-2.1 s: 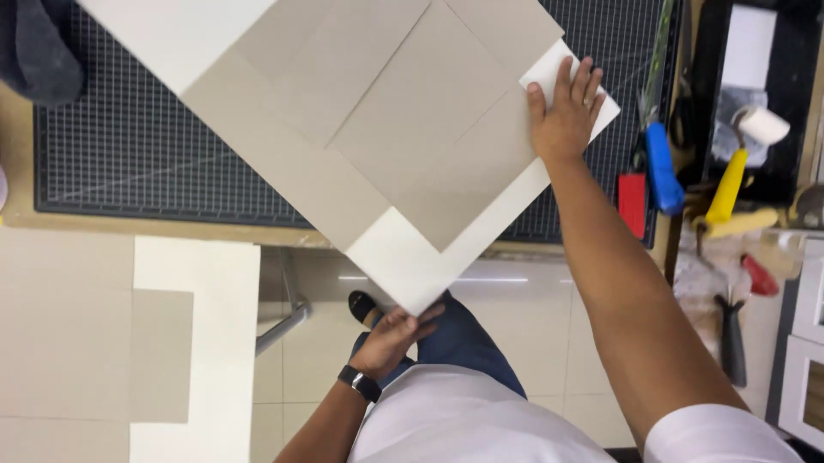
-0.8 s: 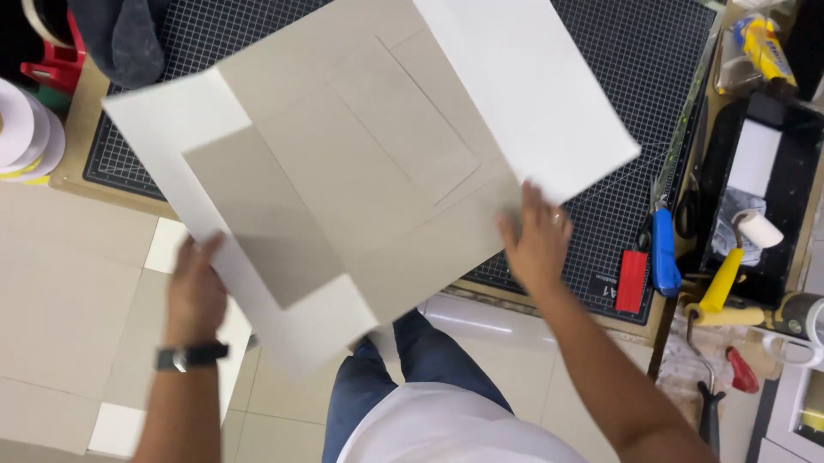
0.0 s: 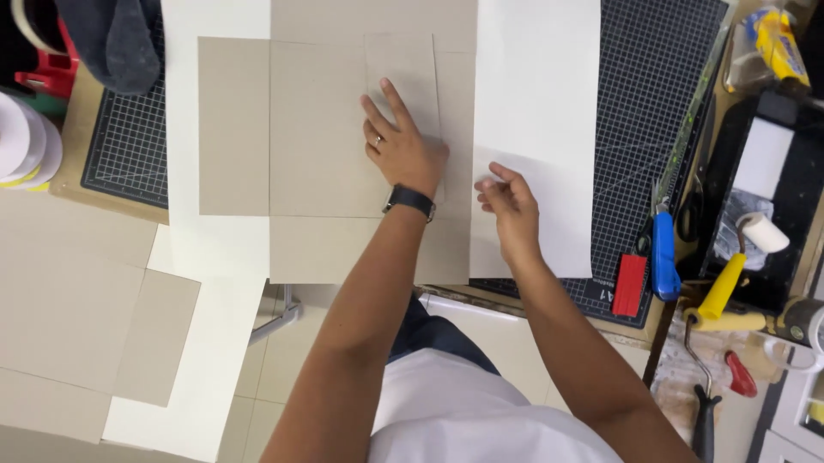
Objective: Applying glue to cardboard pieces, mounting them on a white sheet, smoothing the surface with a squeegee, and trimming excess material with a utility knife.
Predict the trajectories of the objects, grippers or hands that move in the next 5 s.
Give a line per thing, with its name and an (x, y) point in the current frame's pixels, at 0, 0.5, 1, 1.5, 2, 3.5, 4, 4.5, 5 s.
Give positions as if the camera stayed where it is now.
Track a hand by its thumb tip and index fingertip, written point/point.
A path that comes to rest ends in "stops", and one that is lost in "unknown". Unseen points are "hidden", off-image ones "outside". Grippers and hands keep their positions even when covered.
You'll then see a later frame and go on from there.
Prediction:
small rectangular grey cardboard strip: (404, 116) (491, 159) (528, 132) (509, 135) (506, 134) (506, 134) (508, 129) (504, 139) (503, 139)
left hand: (440, 148)/(383, 87) (505, 194)/(448, 126) (484, 135)/(477, 96) (463, 81)/(474, 55) (463, 87)/(478, 64) (476, 132)/(476, 69) (478, 135)/(477, 72) stops
right hand: (489, 181)/(492, 167) (500, 152)/(493, 139) (509, 129)/(546, 107) (473, 141)/(517, 104) (471, 140)/(517, 101) (465, 141)/(515, 104) (487, 126)/(533, 94) (482, 70)/(482, 50) (479, 75)/(480, 58)

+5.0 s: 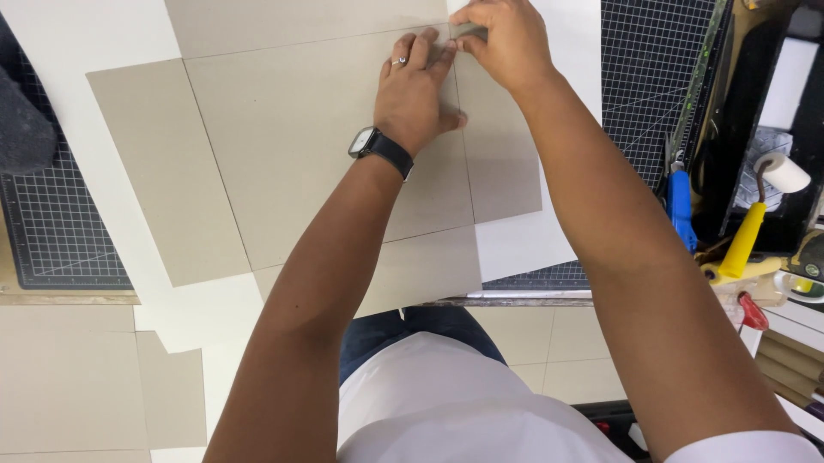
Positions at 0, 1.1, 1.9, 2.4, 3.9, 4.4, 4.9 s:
left hand: (462, 123)/(451, 45) (466, 153)/(465, 81) (471, 170)/(463, 92) (469, 146)/(454, 88) (473, 111)/(456, 32) (475, 208)/(470, 121) (482, 209)/(471, 128)
right hand: (455, 42)/(453, 21) (487, 157)/(534, 115) (481, 143)/(536, 112) (478, 141)/(535, 103) (469, 145)/(535, 104) (496, 182)/(542, 141) (480, 199)/(536, 142)

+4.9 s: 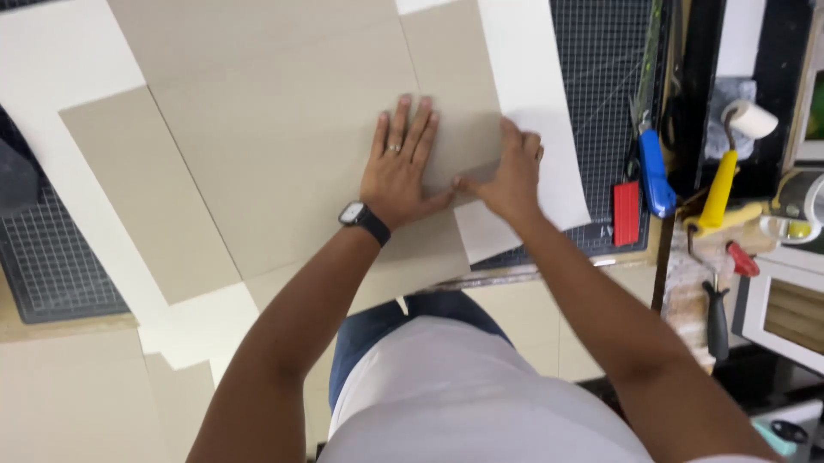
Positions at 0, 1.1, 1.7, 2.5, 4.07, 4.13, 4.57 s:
large white sheet with grey cardboard panels: (296, 141) (296, 141) (296, 141) (314, 140) hidden hidden (374, 116)
red plastic squeegee: (626, 213) (626, 213) (626, 213) hidden (665, 269) (663, 273) (490, 189)
left hand: (457, 193)/(436, 116) (427, 80)/(412, 22) (439, 182)/(448, 157) (362, 303)/(387, 275) unknown
right hand: (456, 185)/(501, 121) (422, 54)/(478, 7) (419, 63)/(406, 36) (449, 152)/(465, 99) (649, 267)/(689, 260) (642, 272)/(683, 265) (514, 193)/(498, 171)

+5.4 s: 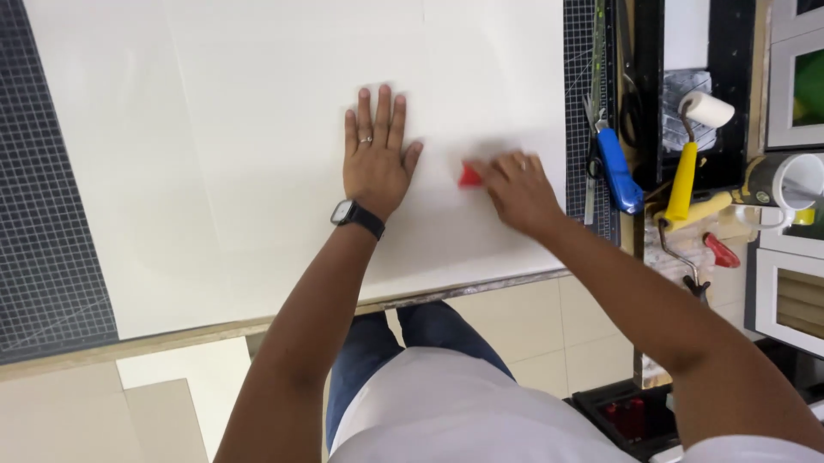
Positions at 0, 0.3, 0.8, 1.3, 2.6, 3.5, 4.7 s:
red plastic squeegee: (471, 175) (484, 57) (492, 206) (430, 115) hidden (477, 198) (527, 185)
left hand: (420, 142)/(401, 96) (422, 142)/(404, 97) (421, 141)/(403, 95) (415, 181)/(400, 142) (416, 180)/(401, 141) (428, 181)/(421, 140) (466, 124)/(454, 74)
right hand: (492, 183)/(470, 160) (506, 79)/(487, 50) (515, 207)/(491, 187) (453, 127)/(434, 107) unknown

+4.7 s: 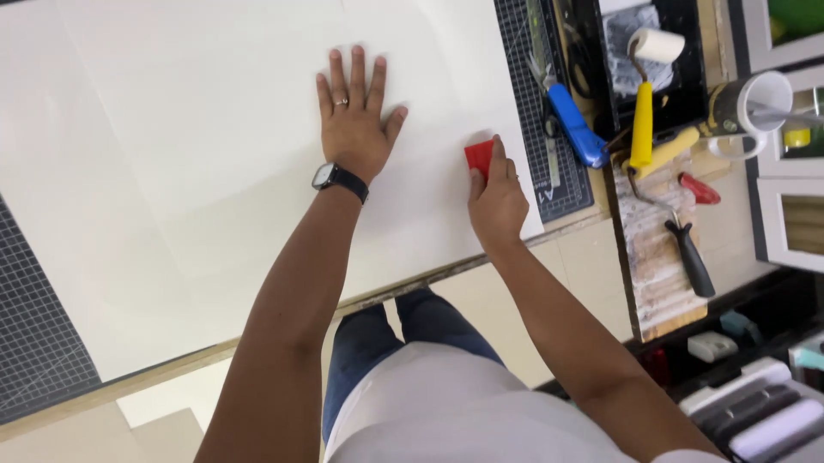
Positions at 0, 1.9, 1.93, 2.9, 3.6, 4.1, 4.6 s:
red plastic squeegee: (480, 157) outside outside hidden (396, 141) (420, 203) (439, 156)
left hand: (404, 106)/(382, 57) (379, 116)/(360, 75) (379, 116)/(361, 74) (378, 115)/(360, 73) (362, 115)/(361, 81) (369, 118)/(363, 83) (364, 170)/(345, 135)
right hand: (476, 172)/(500, 140) outside outside unknown

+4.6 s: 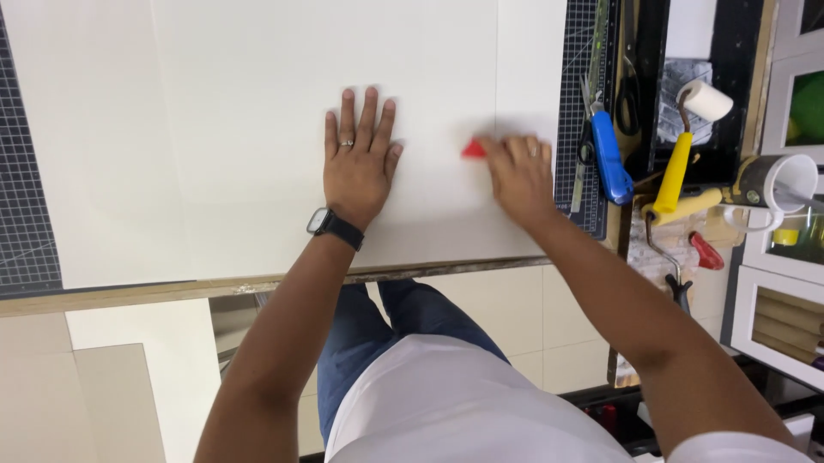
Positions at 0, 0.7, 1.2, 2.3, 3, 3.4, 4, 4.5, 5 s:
red plastic squeegee: (475, 149) (483, 182) (264, 144) outside (118, 117) (99, 76) (100, 211) (151, 196) (46, 195)
left hand: (400, 141)/(392, 100) (407, 138)/(392, 93) (303, 236)/(289, 194) (225, 287)/(198, 245) (237, 294)/(218, 246) (242, 292)/(220, 245) (245, 281)/(236, 253) (252, 272)/(223, 244) (254, 268)/(238, 247)
right hand: (500, 155)/(481, 132) (497, 188)/(487, 169) (289, 142)/(268, 123) (127, 10)/outside (142, 120)/(116, 102) (125, 86)/(98, 52) (125, 211)/(95, 192) (160, 195)/(136, 188) (75, 182)/(30, 188)

